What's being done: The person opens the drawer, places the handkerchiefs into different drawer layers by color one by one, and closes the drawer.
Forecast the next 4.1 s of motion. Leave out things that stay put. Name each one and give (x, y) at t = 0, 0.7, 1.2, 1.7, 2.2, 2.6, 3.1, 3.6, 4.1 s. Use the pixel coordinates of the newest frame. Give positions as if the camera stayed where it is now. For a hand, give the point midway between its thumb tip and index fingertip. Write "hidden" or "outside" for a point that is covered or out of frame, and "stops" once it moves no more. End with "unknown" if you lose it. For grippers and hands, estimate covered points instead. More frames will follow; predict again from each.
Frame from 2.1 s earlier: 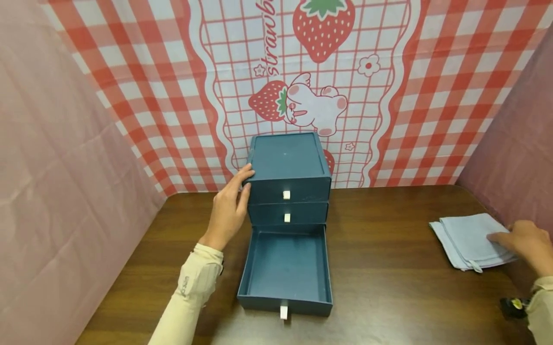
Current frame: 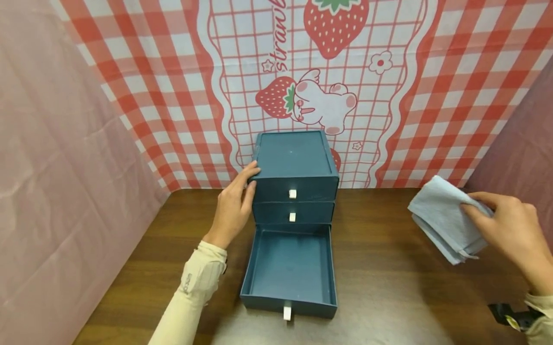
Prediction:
light blue folded handkerchief: (447, 219) (406, 221) (378, 232) (348, 235) (307, 245) (290, 255) (279, 279) (282, 270) (288, 268)
right hand: (469, 201) (425, 203) (394, 217) (361, 222) (320, 231) (302, 242) (290, 267) (290, 262) (294, 251)

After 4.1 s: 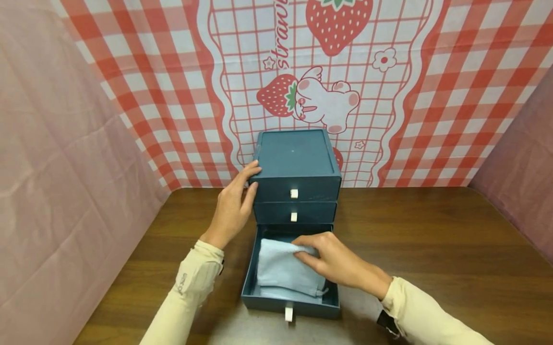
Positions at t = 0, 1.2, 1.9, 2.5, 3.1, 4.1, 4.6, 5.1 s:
light blue folded handkerchief: (289, 269) (290, 269) (294, 265) (296, 260) stops
dark teal drawer with white tab: (291, 272) (291, 272) (291, 272) (291, 272) (291, 272) (294, 262) (295, 253) (295, 245)
right hand: (296, 251) (295, 256) (296, 265) (302, 322) (292, 328) (296, 310) (298, 288) (298, 270)

